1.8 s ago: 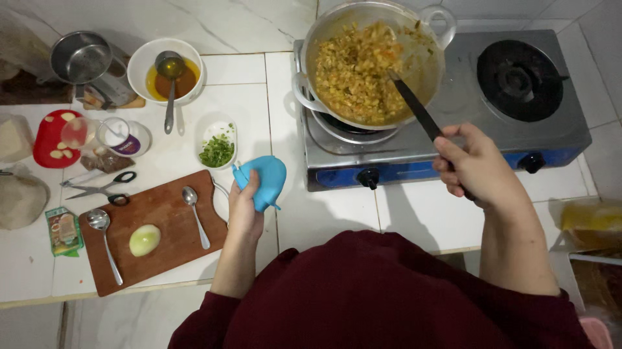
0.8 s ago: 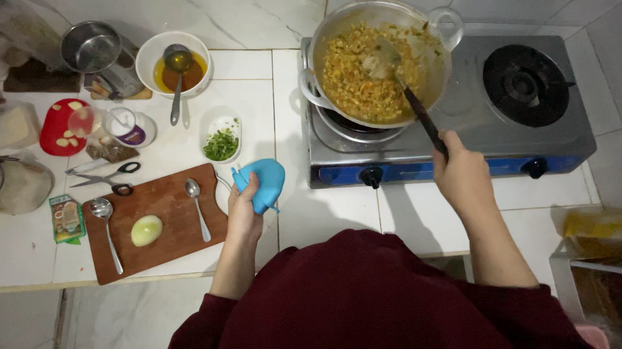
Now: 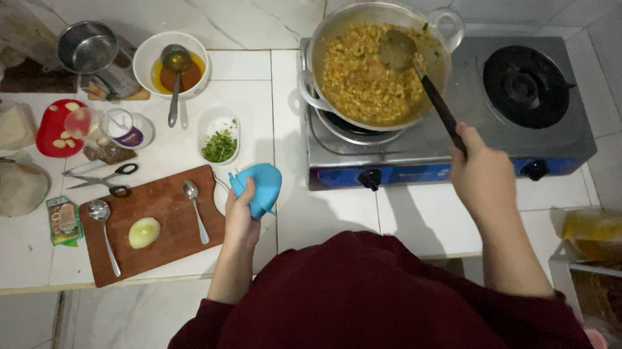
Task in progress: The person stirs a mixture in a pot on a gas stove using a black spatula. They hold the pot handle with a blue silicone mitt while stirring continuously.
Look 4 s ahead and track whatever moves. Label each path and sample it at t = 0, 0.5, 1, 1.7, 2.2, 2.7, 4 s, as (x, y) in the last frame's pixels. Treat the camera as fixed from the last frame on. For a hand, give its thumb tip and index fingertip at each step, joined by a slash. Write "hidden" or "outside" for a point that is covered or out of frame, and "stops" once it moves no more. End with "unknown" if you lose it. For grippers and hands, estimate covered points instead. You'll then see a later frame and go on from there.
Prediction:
metal spatula with dark handle: (431, 92) (449, 82) (460, 83) (419, 62) (448, 80) (441, 63) (448, 68)
right hand: (454, 149)/(461, 124) (475, 141)/(483, 119) (475, 133)/(480, 117) (448, 118)/(449, 94) (500, 135)/(484, 114) (487, 117)/(471, 92) (464, 110)/(472, 109)

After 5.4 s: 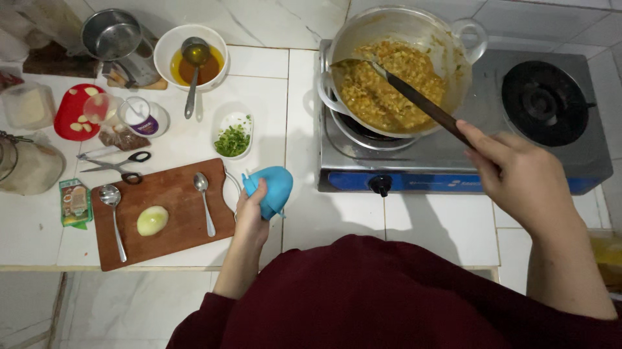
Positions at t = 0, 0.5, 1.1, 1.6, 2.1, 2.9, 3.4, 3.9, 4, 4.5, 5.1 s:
metal spatula with dark handle: (413, 96) (443, 112) (495, 133) (486, 124) (497, 100) (426, 116) (441, 113) (420, 110) (433, 103) (433, 122) (440, 110)
blue silicone mitt: (270, 191) (276, 176) (327, 97) (321, 88) (319, 91) (270, 175) (277, 175) (268, 182) stops
left hand: (261, 179)/(262, 176) (266, 165)/(268, 159) (330, 89)/(318, 83) (324, 82)/(308, 73) (319, 80)/(309, 77) (266, 165)/(263, 160) (273, 165)/(271, 161) (263, 169)/(262, 165) stops
right hand: (471, 154)/(459, 124) (516, 177)/(505, 145) (559, 184)/(541, 153) (549, 174)/(539, 146) (548, 154)/(551, 128) (458, 149)/(442, 144) (486, 157)/(465, 147) (450, 170)/(455, 144) (465, 166)/(470, 140) (455, 166)/(456, 158) (487, 158)/(468, 144)

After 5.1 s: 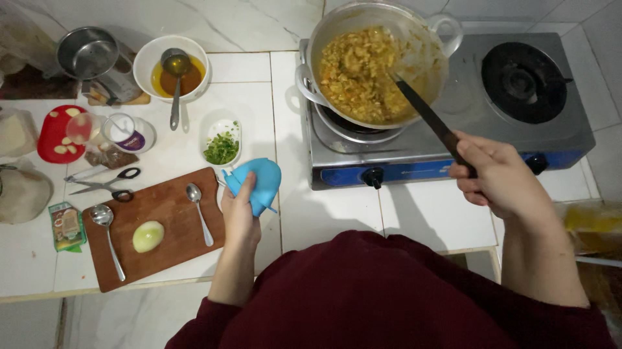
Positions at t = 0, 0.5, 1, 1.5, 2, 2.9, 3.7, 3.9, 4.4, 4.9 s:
metal spatula with dark handle: (416, 103) (419, 75) (392, 98) (390, 86) (401, 88) (425, 101) (427, 91) (425, 95) (446, 96) (450, 98)
left hand: (249, 174)/(249, 169) (243, 182)/(244, 178) stops
right hand: (464, 147)/(446, 134) (448, 133)/(453, 104) (427, 128)/(415, 125) (427, 134)/(426, 112) (442, 156)/(441, 125) (481, 147)/(467, 122) (474, 112)/(463, 97) (469, 122)/(465, 110) (506, 114)/(505, 106) (512, 115)/(510, 101)

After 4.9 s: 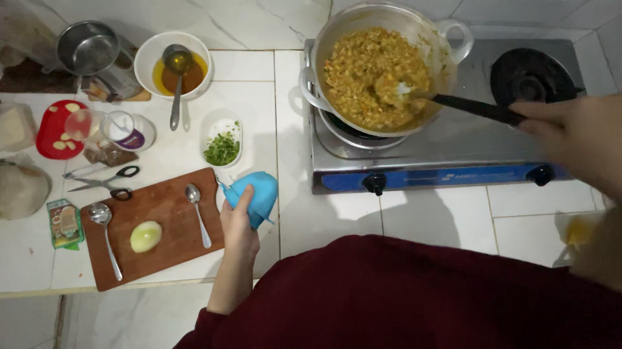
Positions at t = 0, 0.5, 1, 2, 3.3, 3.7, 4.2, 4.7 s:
metal spatula with dark handle: (455, 103) (446, 100) (442, 90) (464, 72) (470, 81) (414, 121) (411, 110) (456, 71)
right hand: (517, 122)/(515, 107) (510, 119)/(510, 113) (498, 104)/(495, 98) (516, 124)/(521, 105) (496, 142)/(503, 111) (444, 154)/(441, 154) (448, 170)/(451, 141) (487, 124)/(488, 98)

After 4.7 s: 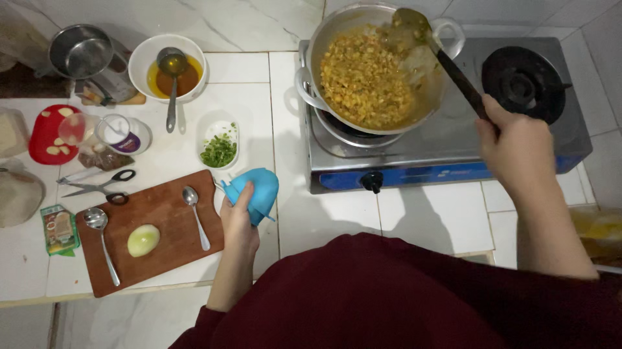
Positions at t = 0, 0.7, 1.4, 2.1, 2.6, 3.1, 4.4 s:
metal spatula with dark handle: (451, 70) (408, 98) (421, 94) (428, 97) (463, 117) (432, 106) (454, 103)
right hand: (482, 122)/(482, 96) (445, 129)/(434, 124) (475, 150)/(466, 118) (470, 142)/(467, 126) (521, 158)/(517, 138) (483, 142)/(473, 124) (511, 143)/(511, 122)

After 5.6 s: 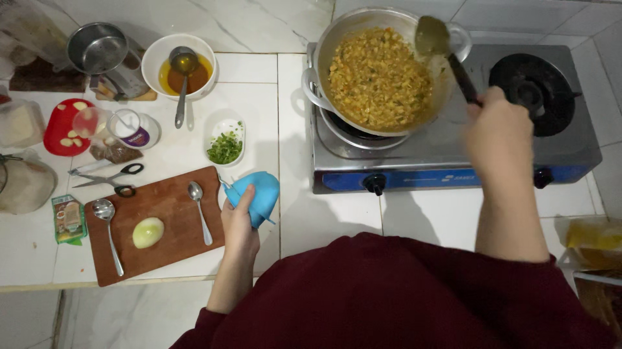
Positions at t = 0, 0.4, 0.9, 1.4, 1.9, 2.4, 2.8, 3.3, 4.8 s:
metal spatula with dark handle: (459, 74) (416, 64) (387, 80) (426, 78) (411, 82) (460, 108) (476, 116) (495, 107) (175, 208)
blue silicone mitt: (255, 197) (252, 198) (253, 197) (254, 198) (257, 196) (279, 199) (286, 207) (287, 188) (274, 194)
left hand: (249, 187)/(248, 183) (246, 188)/(245, 184) (248, 187)/(248, 182) (247, 187)/(247, 183) (250, 186)/(251, 182) (276, 191)/(272, 187) (286, 198)/(271, 191) (285, 189)/(261, 175) (33, 287)/(66, 244)
right hand: (472, 109)/(479, 104) (429, 98)/(438, 86) (416, 123)/(419, 108) (457, 122)/(462, 106) (442, 133)/(444, 117) (482, 171)/(489, 157) (499, 173)/(504, 162) (516, 172)/(524, 161) (206, 248)/(210, 239)

